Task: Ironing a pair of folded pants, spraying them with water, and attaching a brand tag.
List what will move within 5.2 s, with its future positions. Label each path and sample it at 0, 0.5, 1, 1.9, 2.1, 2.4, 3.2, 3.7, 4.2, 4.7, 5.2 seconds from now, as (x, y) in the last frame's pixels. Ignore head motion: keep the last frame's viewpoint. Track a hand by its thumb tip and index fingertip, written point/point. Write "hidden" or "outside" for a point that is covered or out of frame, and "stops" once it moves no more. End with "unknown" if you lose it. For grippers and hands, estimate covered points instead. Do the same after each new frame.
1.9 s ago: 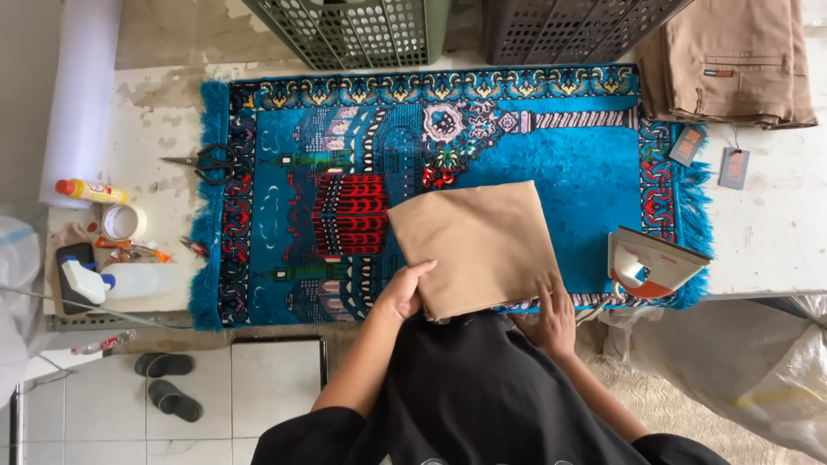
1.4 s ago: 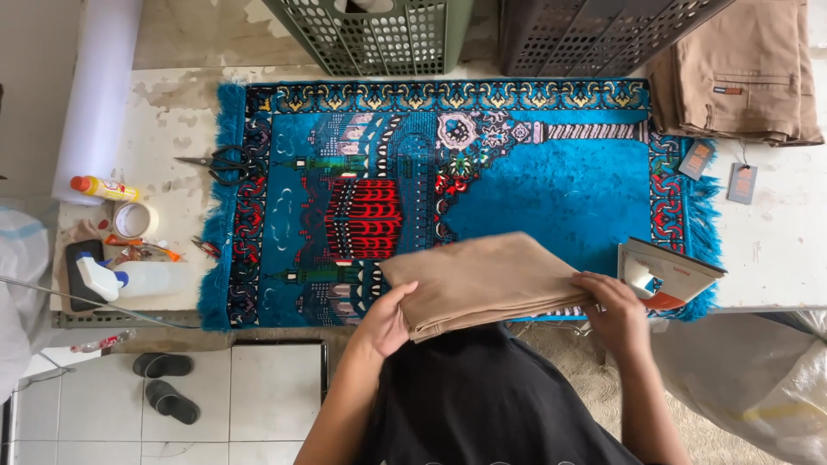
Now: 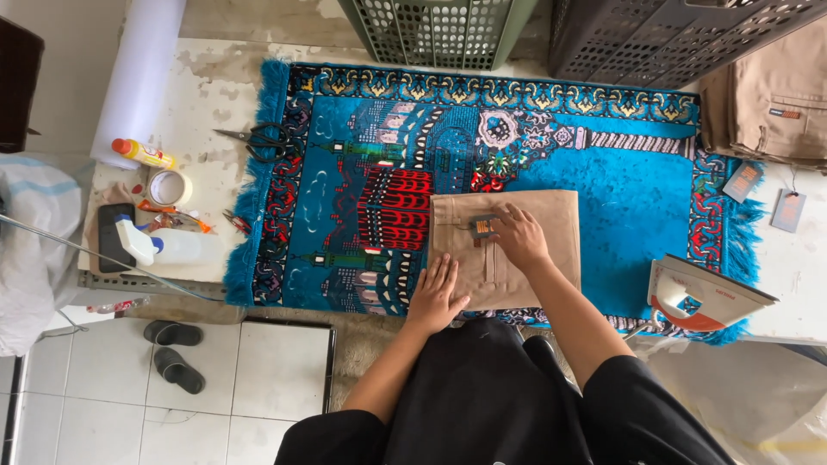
dark brand tag: (487, 227) (507, 222) stops
white and orange iron: (699, 296) (699, 296) (699, 296) (700, 294) (704, 289) (692, 275) (679, 300) (671, 297) stops
white spray bottle: (168, 245) (168, 245) (168, 245) (168, 245) (168, 245) (168, 245) (168, 245) (178, 233) (486, 280) (578, 331) (568, 339)
thin gray-blue cable: (107, 260) (107, 260) (107, 260) (107, 260) (107, 260) (107, 260) (107, 260) (107, 260) (107, 260) (107, 260) (128, 254)
left hand: (468, 299)/(456, 261) (468, 298)/(456, 260) (469, 297)/(457, 260) (508, 306)/(512, 267) (492, 307)/(497, 277) (488, 304)/(492, 275) (217, 263)/(164, 294) (196, 226)/(152, 226) (511, 311)/(486, 289) (452, 300)/(450, 288) (261, 306)/(248, 300)
right hand: (490, 237)/(491, 224) (518, 229)/(517, 222) (550, 221)/(559, 203) (659, 309)/(713, 316) (693, 306)/(707, 312) (694, 286)/(709, 282) (651, 306)/(678, 312) (574, 345)/(598, 349) (484, 323)/(504, 255) (554, 319)/(571, 290) (548, 317)/(560, 302)

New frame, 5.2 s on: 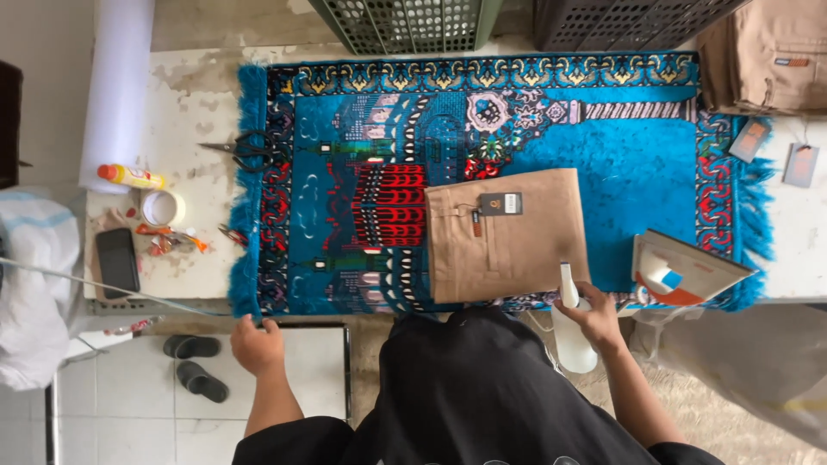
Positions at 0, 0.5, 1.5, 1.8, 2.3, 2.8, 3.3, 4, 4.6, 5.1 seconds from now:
white spray bottle: (572, 325) (515, 330) (501, 333) (495, 323) (491, 317) (492, 317) (494, 317) (495, 321) (501, 325) (497, 328)
black smartphone: (118, 264) (118, 264) (109, 246) (113, 248) (111, 251) (108, 245) (110, 253) (111, 251) (125, 266) (128, 265)
thin gray-blue cable: (116, 289) (46, 272) hidden hidden hidden hidden hidden hidden hidden hidden
left hand: (263, 320)/(249, 315) (178, 282)/(155, 280) (125, 249)/(71, 251) (109, 228)/(64, 234) (105, 230)/(60, 237) (111, 226)/(85, 224) (107, 226)/(64, 235) (117, 237)/(70, 247) (137, 250)/(101, 268) (135, 249)/(100, 255)
right hand: (550, 305)/(562, 288) (511, 309)/(525, 296) (508, 315)/(520, 305) (501, 302)/(516, 291) (494, 298)/(508, 285) (495, 299)/(507, 285) (497, 298)/(508, 286) (499, 301)/(510, 290) (504, 304)/(519, 292) (499, 308)/(511, 297)

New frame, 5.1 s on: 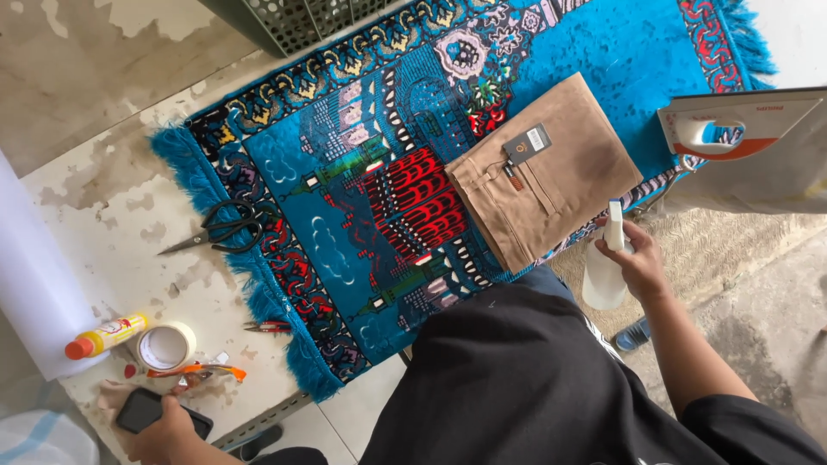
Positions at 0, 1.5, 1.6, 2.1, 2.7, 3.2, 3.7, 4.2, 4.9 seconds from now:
dark brand tag: (525, 145) (525, 145) (525, 145) (525, 145) (530, 146) (510, 154) (442, 176) stops
white spray bottle: (607, 264) (607, 267) (605, 266) (616, 249) (637, 237) (656, 267) (622, 266) (626, 288) (655, 305)
left hand: (171, 399)/(137, 429) (142, 422)/(139, 431) (162, 415)/(145, 426) (432, 277)/(424, 264) (519, 182)/(513, 150) (512, 180)/(501, 143) (444, 255)/(423, 240) (508, 272)/(497, 270) (512, 271)/(503, 273)
right hand: (600, 244)/(599, 228) (585, 253)/(591, 231) (585, 252)/(592, 233) (596, 245)/(601, 219) (610, 243)/(603, 211) (627, 272)/(615, 243) (601, 278)/(587, 243) (598, 298)/(582, 265) (625, 316)/(618, 285)

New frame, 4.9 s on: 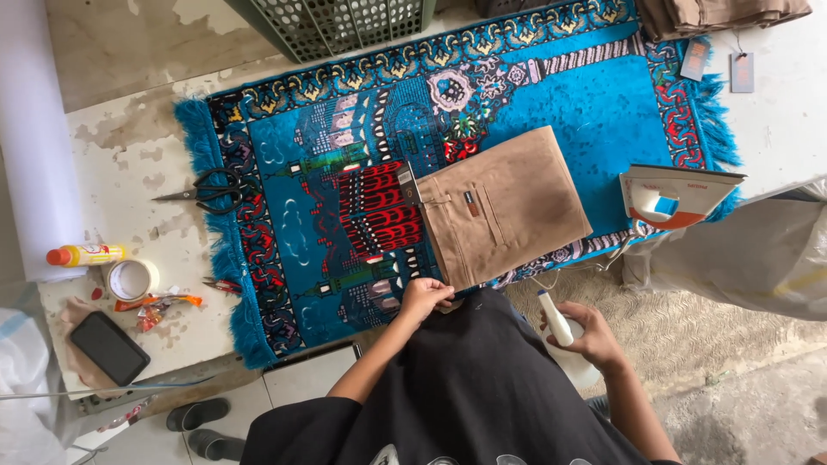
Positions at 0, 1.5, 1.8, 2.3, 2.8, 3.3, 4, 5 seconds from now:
white spray bottle: (567, 344) (569, 315) (586, 312) (555, 293) (533, 316) (523, 333) (374, 304) (290, 265)
left hand: (455, 288)/(448, 289) (457, 293)/(455, 291) (456, 295)/(454, 291) (450, 293)/(451, 292) (403, 294)/(411, 294) (406, 298)/(414, 298) (384, 318)/(366, 292) (319, 277)/(258, 295)
right hand: (537, 347)/(540, 319) (545, 326)/(531, 298) (557, 319)/(549, 289) (531, 307)/(528, 272) (510, 326)/(506, 292) (496, 338)/(494, 306) (385, 337)/(375, 279) (655, 212)/(669, 208)

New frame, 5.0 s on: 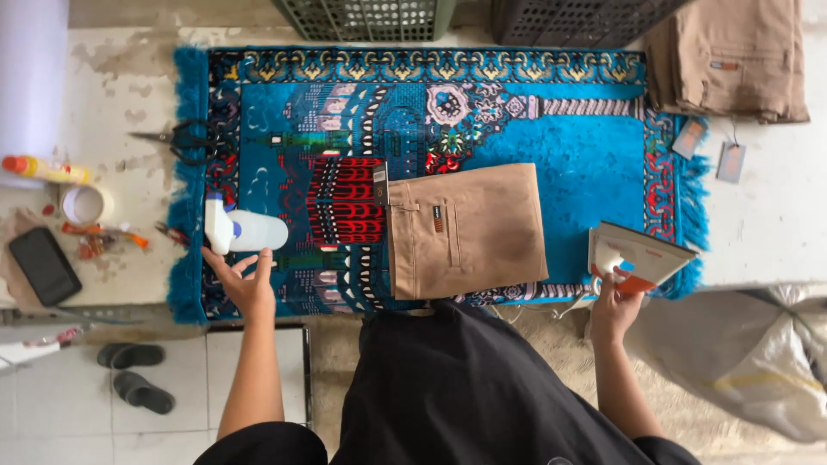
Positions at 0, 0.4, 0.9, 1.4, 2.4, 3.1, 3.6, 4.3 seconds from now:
white and orange iron: (633, 258) (551, 258) (475, 267) (476, 287) (487, 300) (489, 299) (473, 256) (480, 284)
left hand: (268, 248)/(202, 248) (414, 296)/(395, 257) (443, 285)/(426, 243) (441, 283)/(426, 241) (440, 283)/(436, 247) stops
right hand: (611, 273)/(625, 273) (555, 251)/(551, 257) (481, 254)/(491, 273) (479, 275)/(490, 292) (483, 296)/(502, 305) (488, 291)/(501, 303) (474, 242)/(490, 257) (478, 273)/(494, 286)

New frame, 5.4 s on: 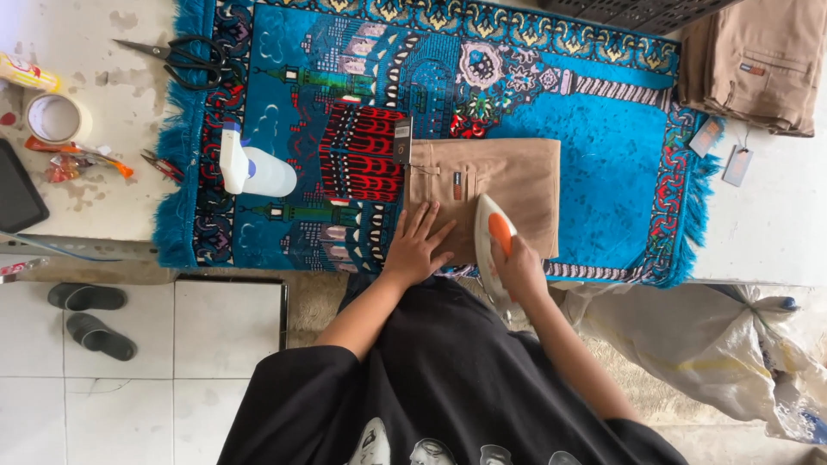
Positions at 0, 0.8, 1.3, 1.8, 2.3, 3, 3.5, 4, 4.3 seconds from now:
white and orange iron: (498, 251) (505, 224) (507, 239) (535, 233) (559, 230) (514, 244) (557, 255) (572, 265) (577, 269)
right hand: (492, 241)/(508, 251) (497, 207)/(515, 219) (505, 227)/(515, 240) (537, 218)/(551, 230) (575, 210)/(580, 226) (512, 231)/(526, 243) (568, 238)/(572, 261) (589, 246)/(589, 260) (598, 253)/(595, 270)

